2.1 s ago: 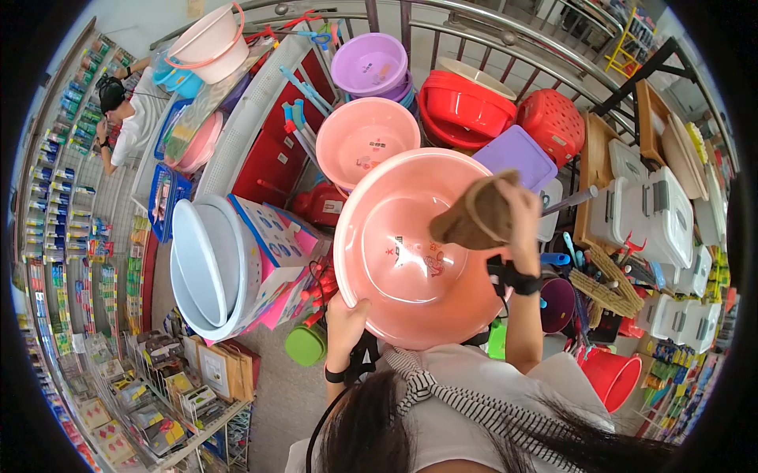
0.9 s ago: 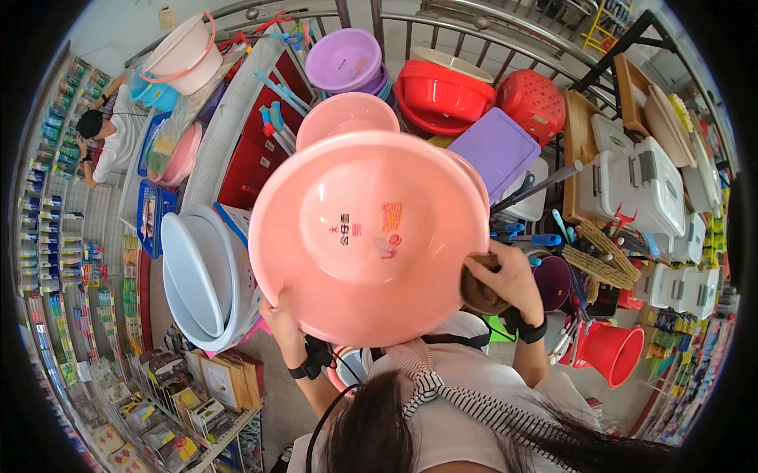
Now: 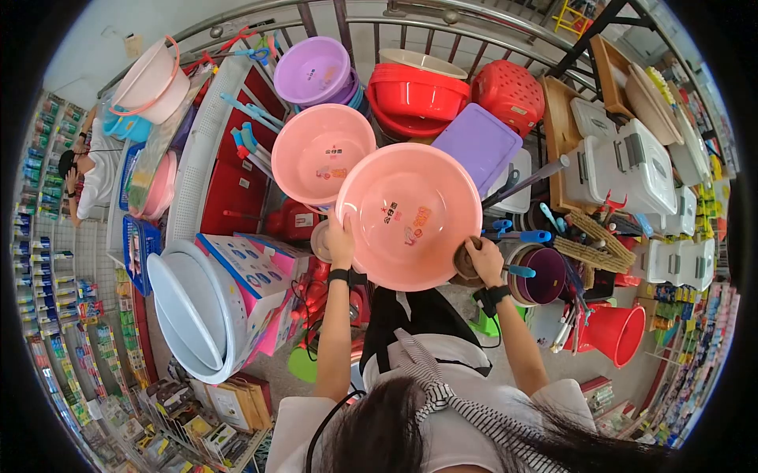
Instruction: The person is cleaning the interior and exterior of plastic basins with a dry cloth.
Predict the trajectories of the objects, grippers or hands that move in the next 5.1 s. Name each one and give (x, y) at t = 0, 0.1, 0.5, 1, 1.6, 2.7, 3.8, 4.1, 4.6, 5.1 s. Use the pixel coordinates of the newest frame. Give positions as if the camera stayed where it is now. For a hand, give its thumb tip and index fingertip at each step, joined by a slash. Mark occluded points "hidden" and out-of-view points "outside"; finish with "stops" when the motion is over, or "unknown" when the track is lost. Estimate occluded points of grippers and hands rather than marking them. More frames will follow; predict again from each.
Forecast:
brown cloth: (467, 263) (466, 260) (461, 261) (458, 254) (455, 256) (481, 267) (374, 163) stops
left hand: (347, 214)/(334, 204) (352, 211)/(337, 194) (360, 212)/(346, 192) (371, 209)/(354, 186) (369, 217)/(355, 187) (315, 198)/(313, 203) (296, 194)/(289, 201) (296, 191)/(292, 200) (293, 191)/(292, 196) (297, 193)/(293, 206)
right hand: (468, 239)/(475, 241) (465, 238)/(475, 245) (460, 239)/(470, 251) (462, 233)/(482, 213) (464, 235)/(483, 217) (497, 249)/(496, 253) (368, 145)/(379, 145) (365, 147)/(377, 147) (363, 139)/(377, 138) (369, 140)/(375, 139)

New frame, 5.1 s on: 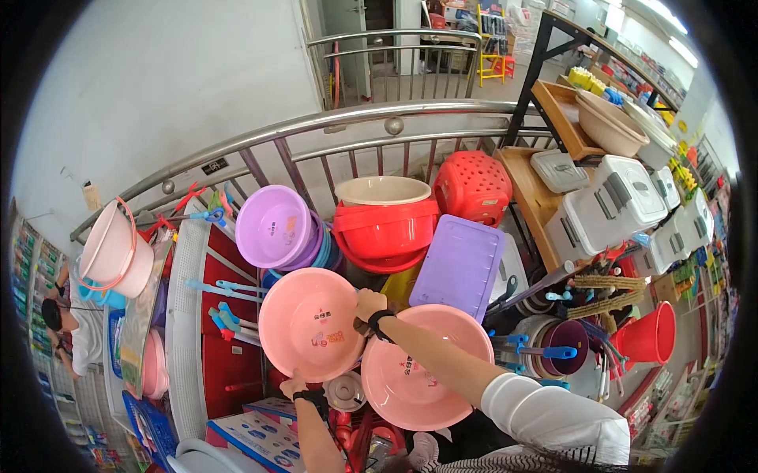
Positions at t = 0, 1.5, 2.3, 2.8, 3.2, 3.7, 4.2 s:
brown cloth: (362, 325) (356, 361) stops
left hand: (297, 368)/(297, 381) (329, 379)/(330, 376) (325, 374)/(322, 367) stops
right hand: (355, 304)/(361, 299) (326, 379)/(329, 378) (332, 376)/(334, 374) (333, 376)/(336, 375) (333, 375)/(337, 374) (329, 375)/(328, 366) (333, 373)/(331, 369)

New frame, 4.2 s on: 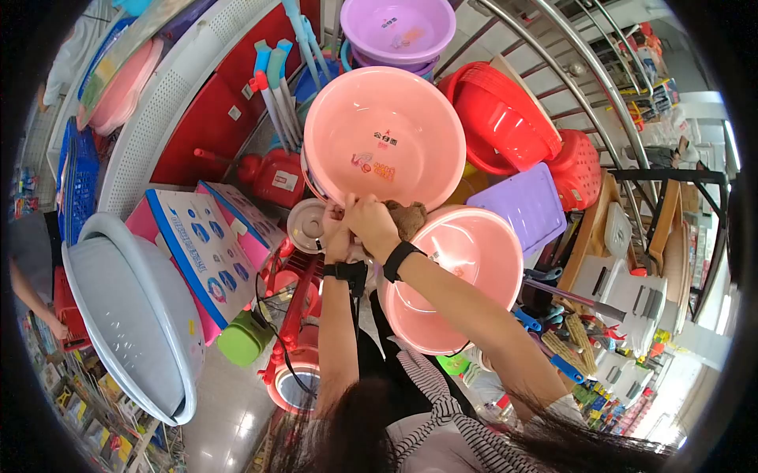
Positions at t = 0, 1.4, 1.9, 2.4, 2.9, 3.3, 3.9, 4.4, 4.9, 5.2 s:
brown cloth: (406, 219) (457, 197) (489, 196) (487, 221) (580, 390) (486, 432) (496, 426) (507, 406) (509, 406) (494, 443)
nested pair of pink plastic basins: (384, 140) (416, 122) (429, 113) (435, 122) (571, 256) (533, 333) (524, 346) (510, 335) (513, 326) (522, 336)
purple plastic basin: hidden (346, 171) (352, 166) (346, 180) (416, 277) (477, 363) (479, 381) (448, 380) (448, 379) (427, 321)
left hand: (356, 207)/(347, 199) (382, 204)/(373, 178) (390, 165)/(345, 151) (388, 182)/(360, 157) (467, 364)/(429, 324) (462, 371)/(445, 330) (472, 378)/(457, 344) (433, 339)/(428, 324) (432, 337)/(431, 342) (421, 339)/(419, 344)
right hand: (361, 215)/(364, 209) (402, 188)/(403, 170) (440, 177)/(443, 163) (433, 206)/(438, 182) (528, 415)/(552, 398) (497, 407)/(512, 391) (522, 395)/(528, 383) (478, 397)/(489, 379) (489, 395)/(500, 375) (515, 424)/(516, 409)

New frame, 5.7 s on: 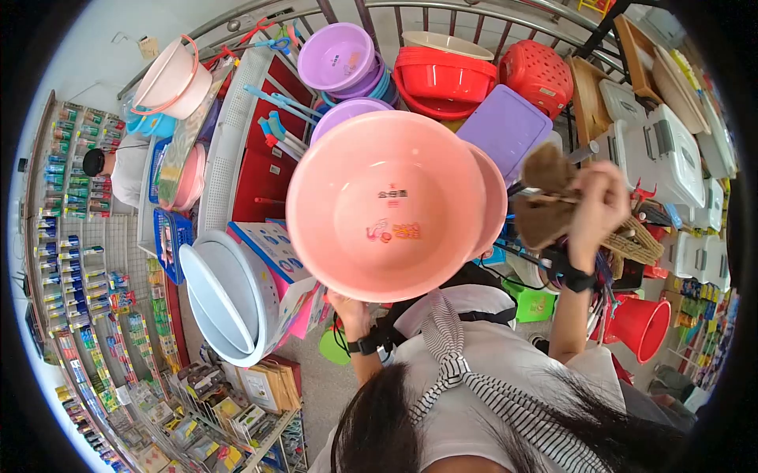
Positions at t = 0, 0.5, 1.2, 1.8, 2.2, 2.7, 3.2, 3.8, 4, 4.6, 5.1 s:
brown cloth: (547, 199) (436, 203) stops
nested pair of pink plastic basins: (386, 205) (328, 215) (425, 202) (414, 220) (429, 229) (443, 256) (457, 249) (452, 248) (457, 249) (448, 238) (487, 122)
purple plastic basin: hidden hidden hidden (347, 127) (148, 250) hidden hidden outside (542, 387) (315, 227) (314, 185)
left hand: (360, 269)/(352, 261) (329, 295)/(309, 289) (348, 267)/(358, 261) (320, 241)/(318, 236) (369, 260)/(355, 271) (387, 273)/(374, 288) (406, 271)/(391, 277) (403, 274)/(386, 283) (406, 268)/(388, 277) (259, 267)/(269, 276) (278, 227)/(293, 223)
right hand: (618, 171)/(615, 160) (446, 176)/(437, 171) (503, 206)/(508, 179) (498, 194)/(497, 165) (482, 162)/(501, 125) (458, 271)/(445, 263) (472, 271)/(464, 267) (434, 325)/(432, 310) (443, 320)/(441, 311) (497, 272)/(505, 266) (594, 174)/(600, 163)

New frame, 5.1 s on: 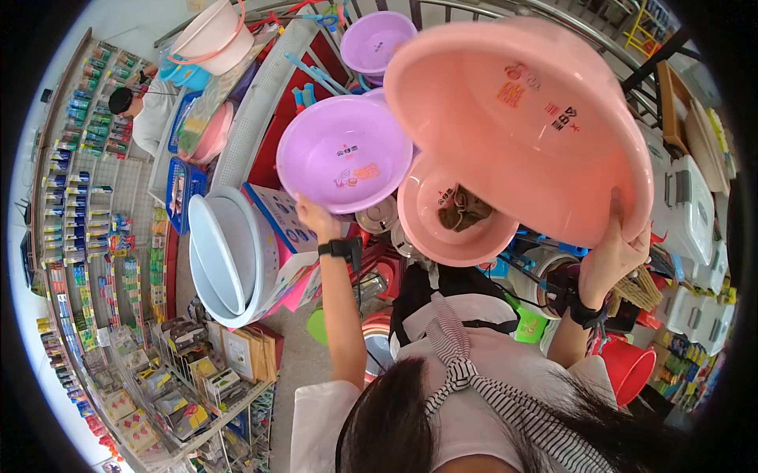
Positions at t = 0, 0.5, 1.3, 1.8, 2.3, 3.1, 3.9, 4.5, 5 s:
nested pair of pink plastic basins: (521, 130) (538, 127) (505, 140) (522, 156) (497, 158) (414, 195) (367, 216) (355, 235) (364, 234)
purple plastic basin: (345, 154) (373, 122) (364, 121) (380, 113) (370, 133) stops
left hand: (295, 194)/(309, 193) (325, 149)/(341, 148) (352, 149)/(345, 155) (363, 159)/(336, 168) (370, 189)/(364, 183) (320, 248)/(332, 235) (394, 271)/(386, 245) (416, 283)/(401, 263) (408, 278)/(396, 258)
right hand: (613, 201)/(620, 192) (625, 212)/(637, 203) (595, 210)/(603, 203) (595, 226)/(596, 232) (577, 219)/(578, 221) (504, 196)/(500, 188) (425, 286)/(420, 246) (415, 300)/(406, 250) (420, 292)/(406, 240)

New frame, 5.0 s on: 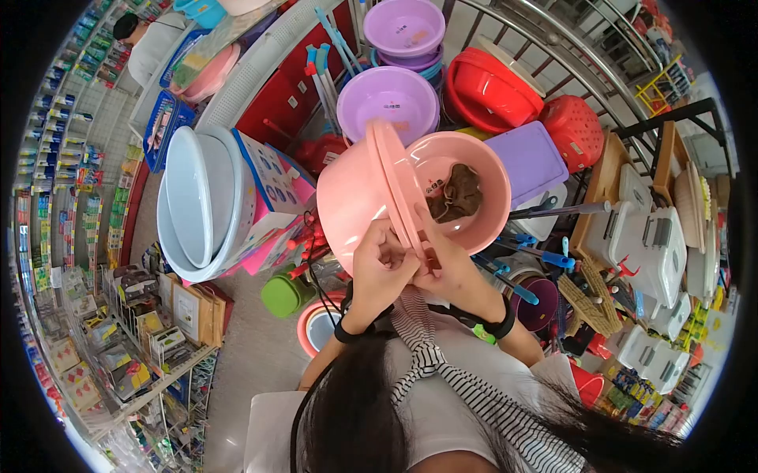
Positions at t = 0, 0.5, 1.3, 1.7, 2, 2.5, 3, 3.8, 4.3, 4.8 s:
nested pair of pink plastic basins: (374, 196) (398, 195) (398, 194) (404, 191) (411, 187) (432, 206) (438, 204) (422, 159) (387, 91) (387, 98)
left hand: (411, 252)/(404, 228) (433, 255)/(427, 224) (433, 259)/(425, 240) (436, 253)/(423, 246) (431, 249)/(418, 239) (414, 273)/(398, 267) (400, 255)/(385, 260) (333, 172)/(336, 162) (326, 106)/(322, 95) (337, 118)/(332, 108)
right hand: (419, 269)/(418, 212) (436, 274)/(425, 227) (435, 275)/(436, 234) (436, 280)/(437, 234) (440, 272)/(435, 229) (471, 142)/(476, 102) (505, 141)/(509, 111) (495, 168)/(494, 157) (448, 89)/(450, 84) (436, 90)/(443, 85)

